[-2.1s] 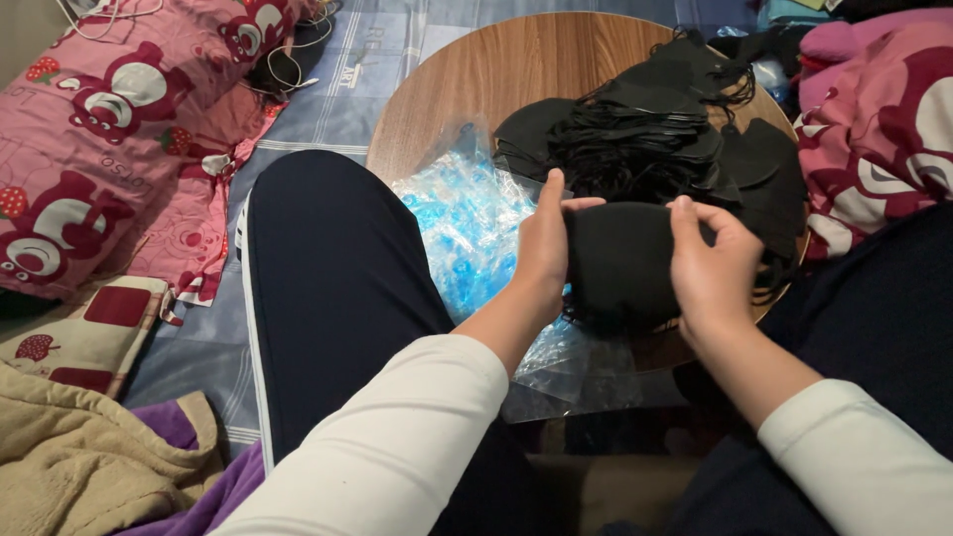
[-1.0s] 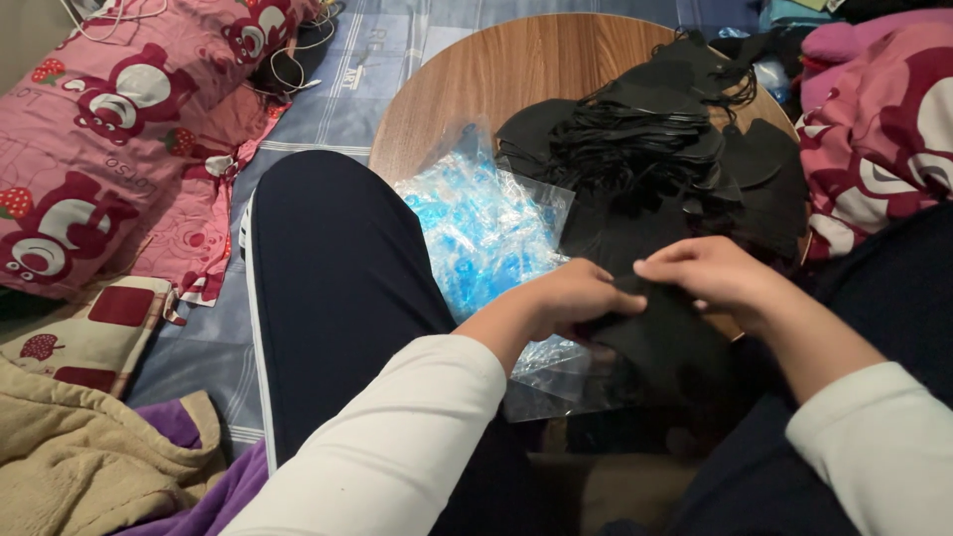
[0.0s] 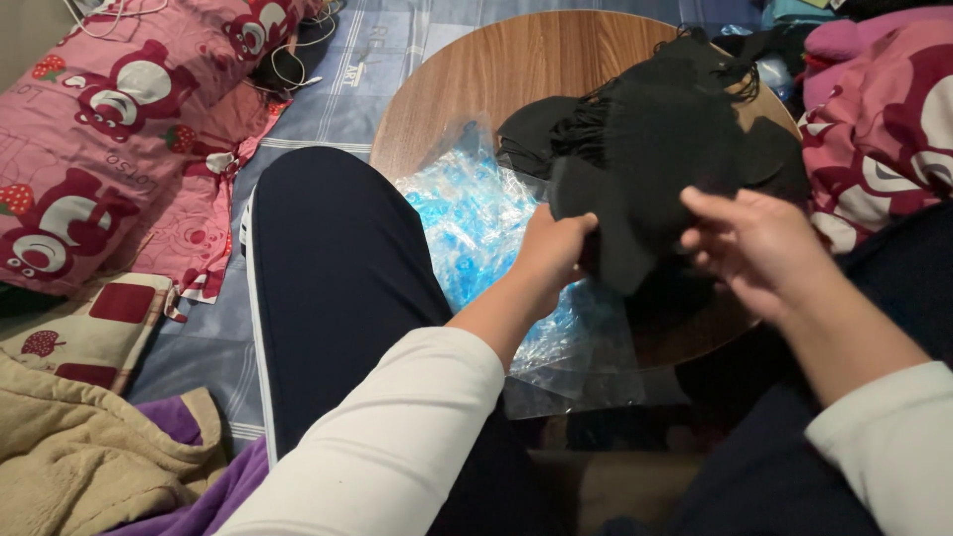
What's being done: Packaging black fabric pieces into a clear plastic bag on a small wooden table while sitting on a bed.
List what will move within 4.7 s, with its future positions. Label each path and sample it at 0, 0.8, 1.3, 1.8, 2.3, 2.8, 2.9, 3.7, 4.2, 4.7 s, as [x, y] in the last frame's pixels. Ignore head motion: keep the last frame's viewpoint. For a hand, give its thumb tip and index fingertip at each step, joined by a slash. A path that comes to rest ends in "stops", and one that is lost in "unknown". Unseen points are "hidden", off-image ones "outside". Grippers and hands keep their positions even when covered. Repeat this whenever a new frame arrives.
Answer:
stack of black fabric masks: [603, 231] [614, 212] [613, 218] [639, 263] [638, 269] [636, 274] [636, 274] [617, 366] stops
single black fabric mask: [670, 156] [628, 200] hidden hidden hidden hidden hidden hidden hidden hidden
single black fabric mask: hidden hidden hidden hidden hidden hidden hidden [610, 237] [617, 241] [654, 214]
left hand: [589, 218]/[590, 208] [558, 181]/[590, 193] [588, 213]/[586, 206] [627, 253]/[619, 252] [632, 256]/[626, 251] [631, 259]/[627, 255] [631, 259]/[628, 256] [635, 345]/[612, 321] [628, 332]/[616, 328] [627, 325]/[619, 330]
right hand: [682, 199]/[707, 204] [636, 229]/[653, 235] [665, 240]/[701, 293] [656, 214]/[649, 237] [654, 214]/[639, 234] [653, 218]/[636, 242] [654, 219]/[636, 243] [643, 266]/[649, 248] [656, 242]/[671, 245] [712, 207]/[724, 195]

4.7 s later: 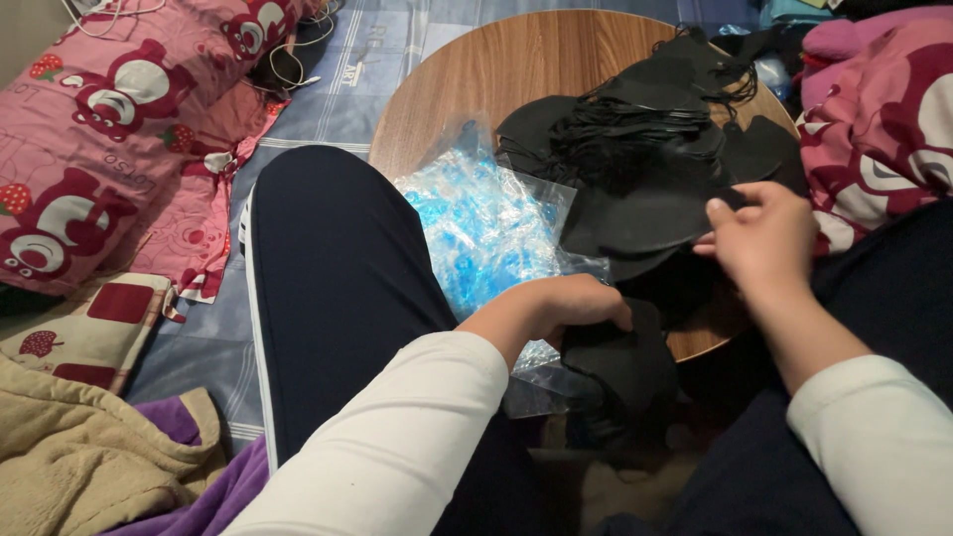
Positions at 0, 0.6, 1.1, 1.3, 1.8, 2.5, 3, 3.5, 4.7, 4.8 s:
stack of black fabric masks: [619, 359] [601, 224] [591, 212] [595, 217] [600, 217] [602, 216] [608, 221] [631, 274] [636, 298] [636, 301]
single black fabric mask: [655, 211] [746, 138] [611, 182] [612, 187] [612, 190] [614, 194] hidden hidden hidden hidden
left hand: [629, 322]/[621, 327] [568, 208]/[561, 207] [565, 201]/[563, 209] [563, 195]/[567, 206] [554, 191]/[575, 199] [566, 193]/[578, 204] [573, 215]/[570, 214] [611, 247]/[606, 250] [633, 267]/[627, 262] [635, 266]/[629, 263]
right hand: [712, 204]/[725, 192] [741, 201]/[766, 194] [640, 228]/[644, 233] [639, 230]/[647, 235] [639, 230]/[647, 232] [636, 236]/[642, 239] [678, 223]/[708, 252] [665, 216]/[649, 243] [648, 237]/[653, 225] [648, 243]/[652, 223]

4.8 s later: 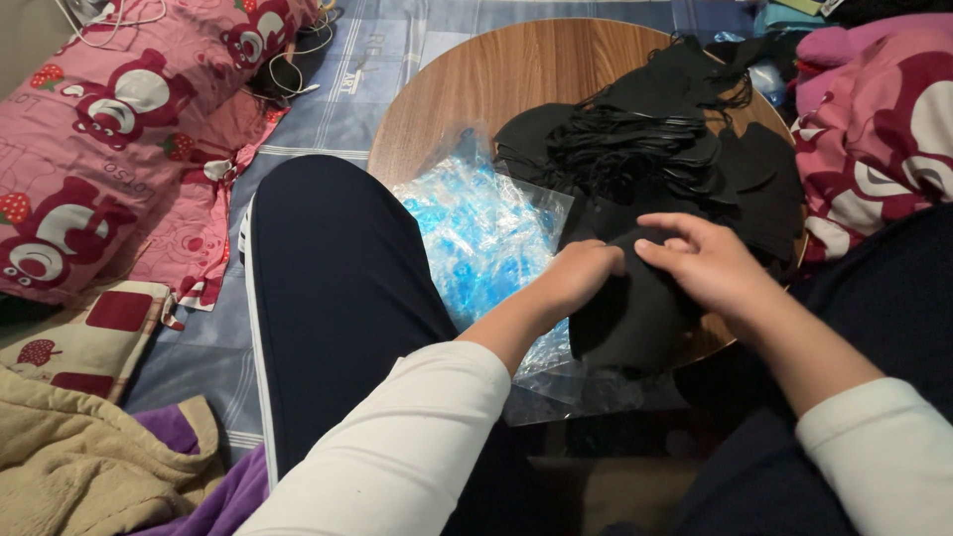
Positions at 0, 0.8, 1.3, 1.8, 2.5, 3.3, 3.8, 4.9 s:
stack of black fabric masks: [631, 305] [609, 260] [625, 271] [631, 271] [654, 256] [632, 288] [633, 287] [613, 353]
left hand: [629, 270]/[624, 267] [544, 189]/[562, 209] [569, 211]/[591, 227] [571, 207]/[610, 224] [604, 199]/[613, 172] [642, 202]/[639, 201] [632, 201]/[634, 217] [640, 332]/[622, 317]
right hand: [642, 247]/[646, 227] [666, 215]/[664, 204] [685, 221]/[690, 211] [694, 219]/[700, 211] [688, 216]/[680, 213] [627, 246]/[611, 267] [638, 242]/[623, 260] [650, 261]/[663, 239]

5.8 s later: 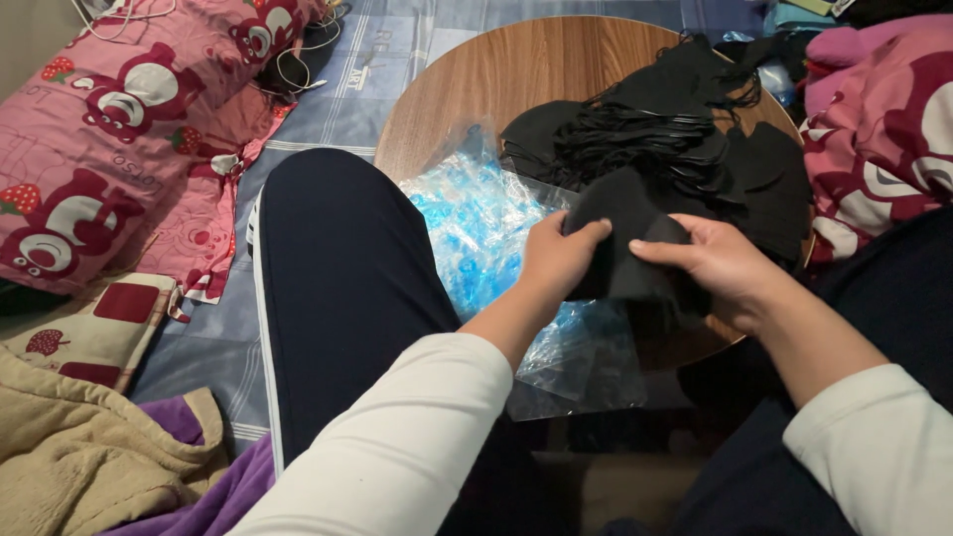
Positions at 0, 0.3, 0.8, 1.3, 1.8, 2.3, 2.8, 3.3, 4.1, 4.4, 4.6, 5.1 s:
stack of black fabric masks: [628, 238] [643, 227] [647, 221] [641, 232] [711, 212] [699, 213] [692, 220] [663, 222] [652, 240] [675, 229] [701, 215] [787, 171]
clear plastic bag: [488, 226] [488, 226] [518, 226] [590, 147] [621, 157] [672, 146] [660, 139] [607, 171] [606, 174] [523, 180] [567, 129] [604, 207]
left hand: [611, 218]/[599, 231] [564, 191]/[528, 208] [538, 182]/[528, 173] [594, 180]/[595, 121] [611, 203]/[644, 126] [627, 202]/[614, 156] [592, 188]/[588, 189] [572, 185]/[584, 166] [597, 188]/[614, 191] [534, 193]/[542, 160] [552, 212]/[553, 170] [622, 222]/[574, 246]
right hand: [630, 247]/[634, 230] [653, 233]/[665, 215] [666, 226]/[672, 211] [664, 241]/[642, 222] [725, 228]/[682, 208] [722, 226]/[695, 184] [717, 233]/[705, 183] [689, 241]/[689, 185] [671, 251]/[670, 194] [694, 243]/[715, 190] [720, 223]/[756, 182] [792, 177]/[772, 172]

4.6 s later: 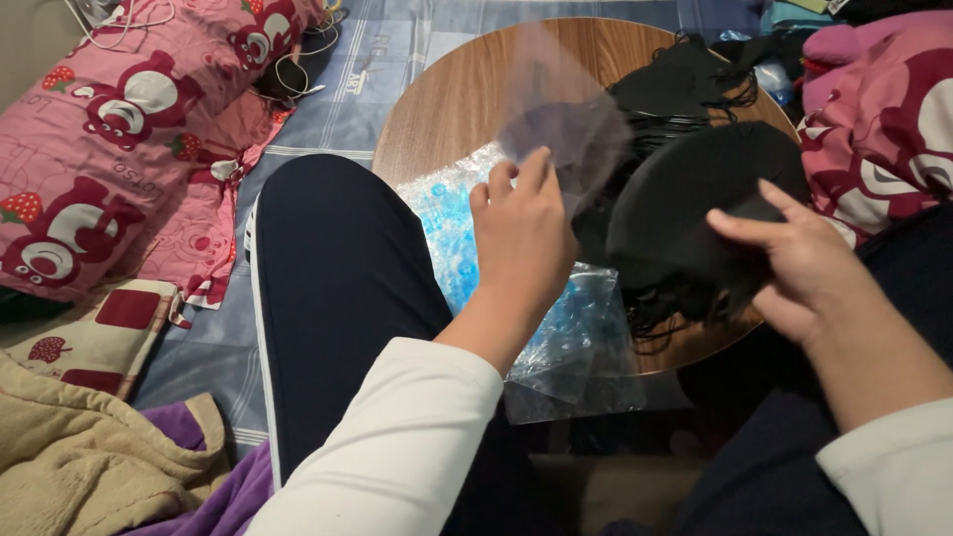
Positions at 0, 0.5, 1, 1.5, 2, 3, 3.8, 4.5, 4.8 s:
stack of black fabric masks: [697, 211] [782, 167] [652, 284] [663, 265] [674, 224] [669, 212] [650, 213] [635, 196] [630, 198]
clear plastic bag: [558, 127] [596, 203] [603, 190] [596, 191] [619, 176] [617, 167] [613, 185] [630, 200] [635, 217]
left hand: [547, 210]/[548, 169] [617, 219]/[570, 245] [545, 246]/[566, 221] [582, 264]/[613, 229] [604, 195]/[572, 178] [591, 214]/[612, 221] [581, 206]/[572, 201] [627, 223]/[608, 225] [641, 232]/[619, 238]
right hand: [716, 219]/[752, 178] [787, 172]/[767, 167] [659, 286]/[647, 263] [655, 258]/[670, 249] [681, 231]/[691, 216] [682, 221]/[689, 215] [677, 232]/[687, 220] [671, 217]/[680, 206] [665, 219]/[674, 206]

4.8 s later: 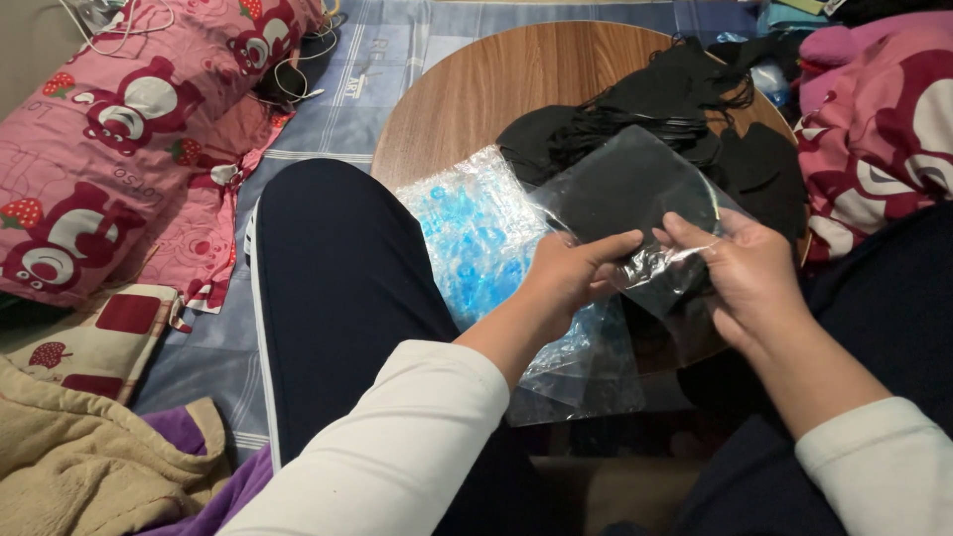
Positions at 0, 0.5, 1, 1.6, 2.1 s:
stack of black fabric masks: [628, 201] [620, 210] [602, 226] [616, 286] [663, 311]
clear plastic bag: [633, 220] [630, 232] [612, 241] [621, 297] [660, 307]
left hand: [639, 235]/[618, 241] [637, 239]/[617, 242] [589, 239]/[567, 243] [615, 290]/[599, 290] [626, 339]/[591, 334]
right hand: [663, 222]/[672, 209] [663, 225]/[668, 207] [664, 268]/[657, 249] [722, 320]/[717, 326] [696, 315]/[689, 250]

